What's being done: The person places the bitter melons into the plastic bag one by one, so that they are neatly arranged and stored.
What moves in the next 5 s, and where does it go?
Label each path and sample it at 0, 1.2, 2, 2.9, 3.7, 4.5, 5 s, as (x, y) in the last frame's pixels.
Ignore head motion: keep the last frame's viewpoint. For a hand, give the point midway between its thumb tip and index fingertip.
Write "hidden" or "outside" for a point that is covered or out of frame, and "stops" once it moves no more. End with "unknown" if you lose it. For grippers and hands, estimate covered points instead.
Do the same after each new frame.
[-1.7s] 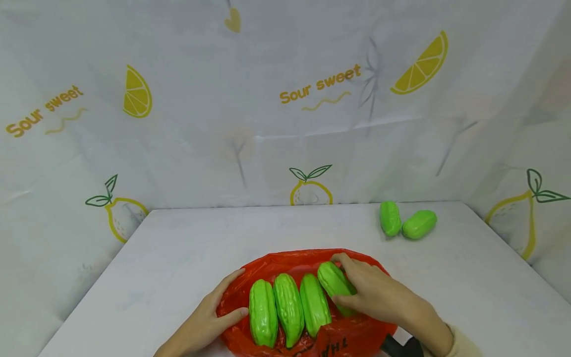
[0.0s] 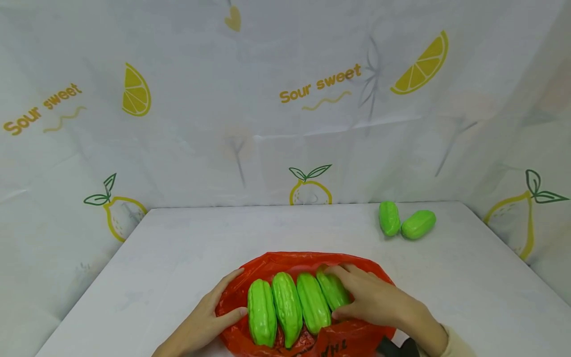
right hand: (331, 298) (343, 273) (366, 249) (397, 230) (415, 228) (422, 228) (421, 229)

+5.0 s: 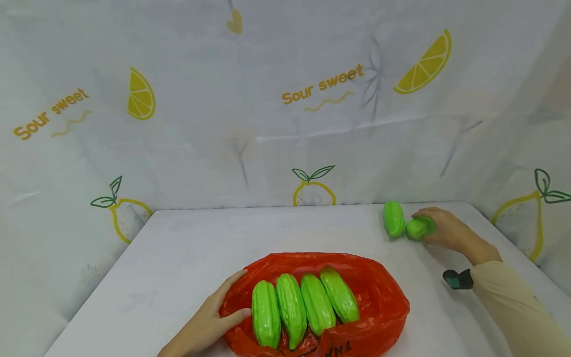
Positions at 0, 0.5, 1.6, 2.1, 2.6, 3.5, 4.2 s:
green bitter melon: (421, 228) (420, 230) (420, 237) (421, 243) (422, 245) (419, 248) (411, 249)
right hand: (427, 230) (428, 233) (426, 241) (427, 247) (422, 247) (417, 247) (407, 245)

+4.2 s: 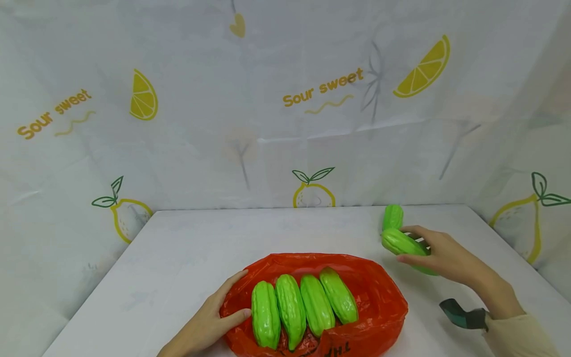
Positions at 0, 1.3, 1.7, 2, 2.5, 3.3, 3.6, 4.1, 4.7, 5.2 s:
green bitter melon: (410, 250) (395, 249) (393, 245) (389, 242) (367, 254) (348, 284) (349, 285) (354, 284) stops
right hand: (406, 247) (393, 244) (395, 240) (389, 238) (367, 249) (345, 280) (346, 284) (354, 284) (356, 280) (361, 287)

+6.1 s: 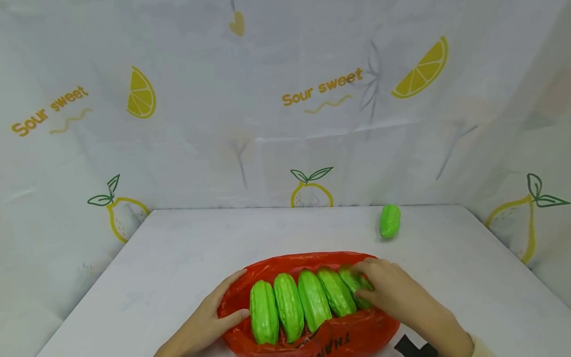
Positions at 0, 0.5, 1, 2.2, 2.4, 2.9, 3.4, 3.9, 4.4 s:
right hand: (359, 289) (356, 286) (370, 264) (394, 239) (396, 239) (398, 232) (395, 222) (394, 217) (396, 223)

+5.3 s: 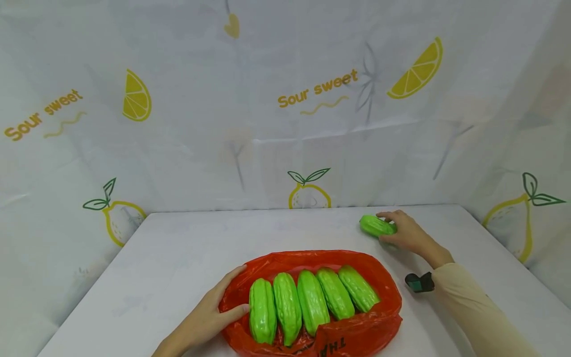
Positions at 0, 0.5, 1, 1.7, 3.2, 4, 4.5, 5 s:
green bitter melon: (378, 227) (377, 229) (379, 227) (381, 227) (363, 229) (334, 261) (320, 281) (316, 303)
right hand: (386, 229) (382, 230) (382, 228) (385, 228) (366, 234) (337, 266) (322, 287) (319, 312)

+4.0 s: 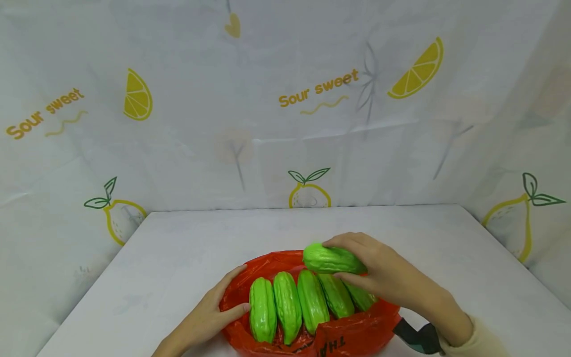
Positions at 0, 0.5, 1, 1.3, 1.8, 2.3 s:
green bitter melon: (335, 260) (320, 280) (316, 301) (319, 317) (326, 341) hidden
right hand: (337, 265) (322, 286) (319, 311) (325, 324) (335, 342) unknown

